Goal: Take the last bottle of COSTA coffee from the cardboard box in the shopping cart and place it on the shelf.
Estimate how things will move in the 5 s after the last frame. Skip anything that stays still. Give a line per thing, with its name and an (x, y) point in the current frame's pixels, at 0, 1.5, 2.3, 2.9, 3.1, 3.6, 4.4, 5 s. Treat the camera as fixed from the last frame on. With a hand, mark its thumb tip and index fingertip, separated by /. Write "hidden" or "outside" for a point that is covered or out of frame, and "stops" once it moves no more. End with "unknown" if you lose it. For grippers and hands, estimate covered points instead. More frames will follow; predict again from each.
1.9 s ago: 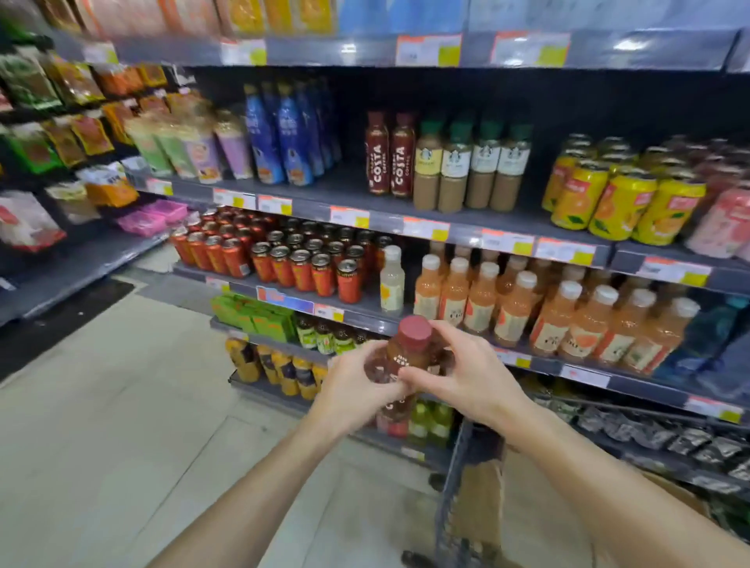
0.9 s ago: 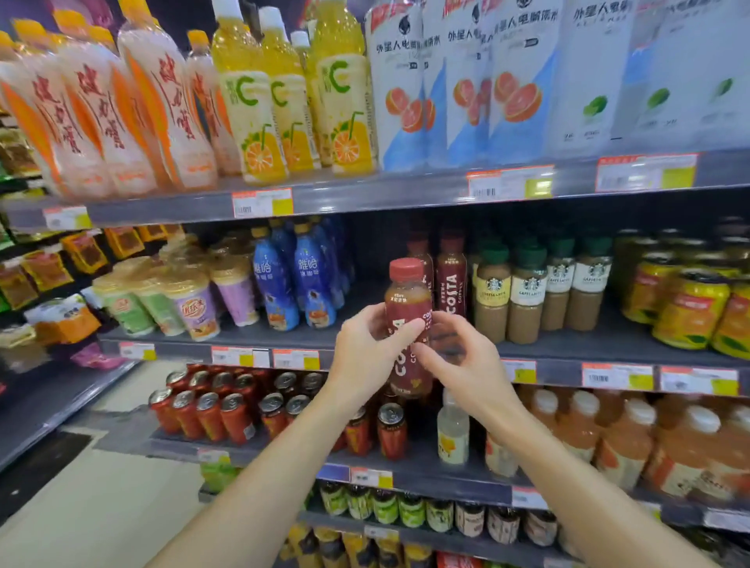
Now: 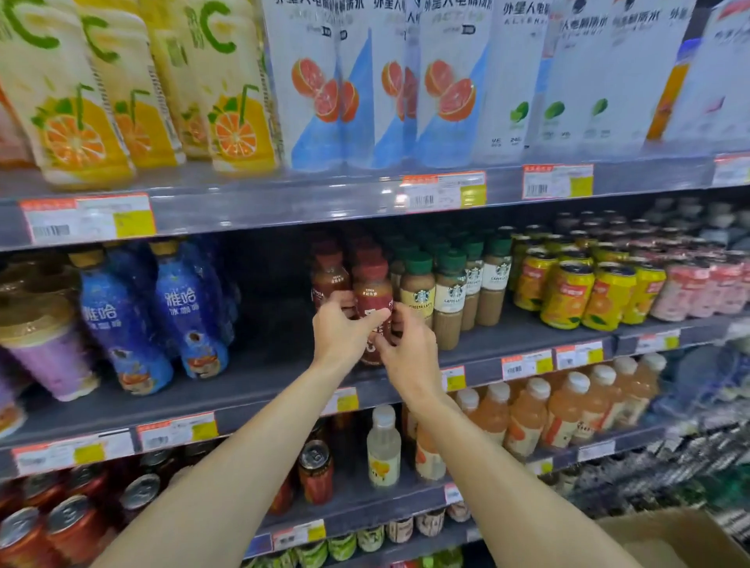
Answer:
dark red COSTA coffee bottle: (329, 285) (335, 302) (337, 302) (340, 305) (341, 311) (339, 315) stops
dark red COSTA coffee bottle: hidden hidden hidden hidden hidden (329, 257) (321, 273) (325, 278)
left hand: (387, 313)/(365, 298) (344, 276)/(334, 248) (344, 290)/(336, 254) (346, 294)/(343, 251) (347, 300)/(344, 255) (335, 309)/(338, 257) (331, 258)/(336, 243) (329, 272)/(340, 246)
right hand: (376, 332)/(383, 306) (369, 279)/(356, 255) stops

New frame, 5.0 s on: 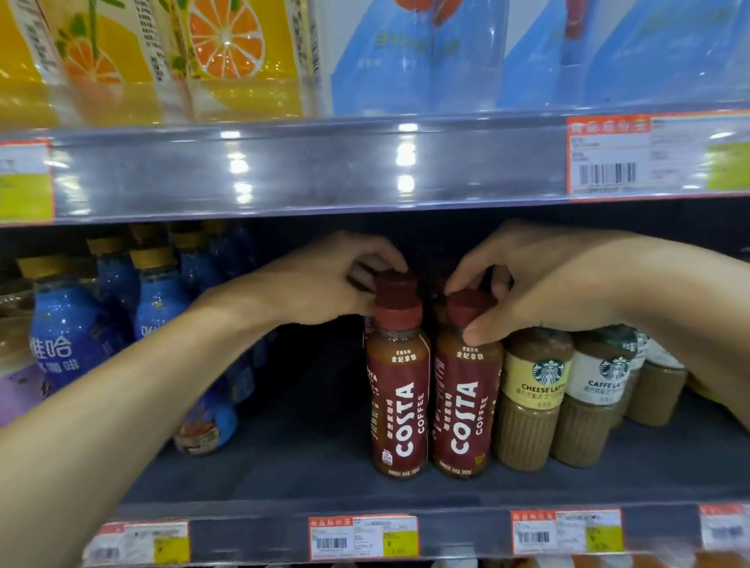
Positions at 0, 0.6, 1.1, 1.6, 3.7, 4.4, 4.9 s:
white-label Starbucks latte bottle: (634, 357) (634, 357) (634, 357) hidden (616, 352) (641, 373) (657, 380)
white-label Starbucks latte bottle: (661, 372) (661, 372) (661, 372) (661, 372) (659, 348) (706, 369) (713, 378)
left hand: (388, 311)/(409, 272) (379, 270)/(380, 237) (390, 277)/(392, 247) (378, 263)/(383, 228) (646, 299)/(641, 267) (692, 321)/(688, 286) (721, 338)/(729, 294)
right hand: (452, 334)/(432, 288) (456, 335)/(436, 288) (456, 335)/(438, 291) (480, 322)/(458, 260) (679, 301)/(656, 272) outside/(724, 279) outside/(735, 293)

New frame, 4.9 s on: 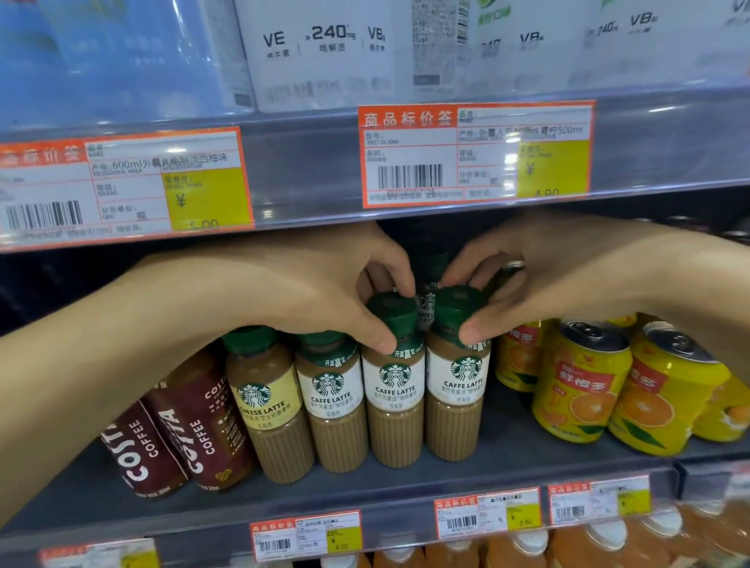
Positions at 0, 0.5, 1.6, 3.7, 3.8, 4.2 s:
left hand: (407, 350)/(429, 300) (392, 255)/(395, 231) (400, 286)/(412, 256) (361, 263)/(375, 243) (358, 264)/(380, 242) (362, 235)/(363, 214)
right hand: (453, 343)/(430, 300) (445, 266)/(432, 235) (442, 285)/(428, 263) (434, 263)/(422, 241) (444, 270)/(419, 244) (428, 228)/(414, 207)

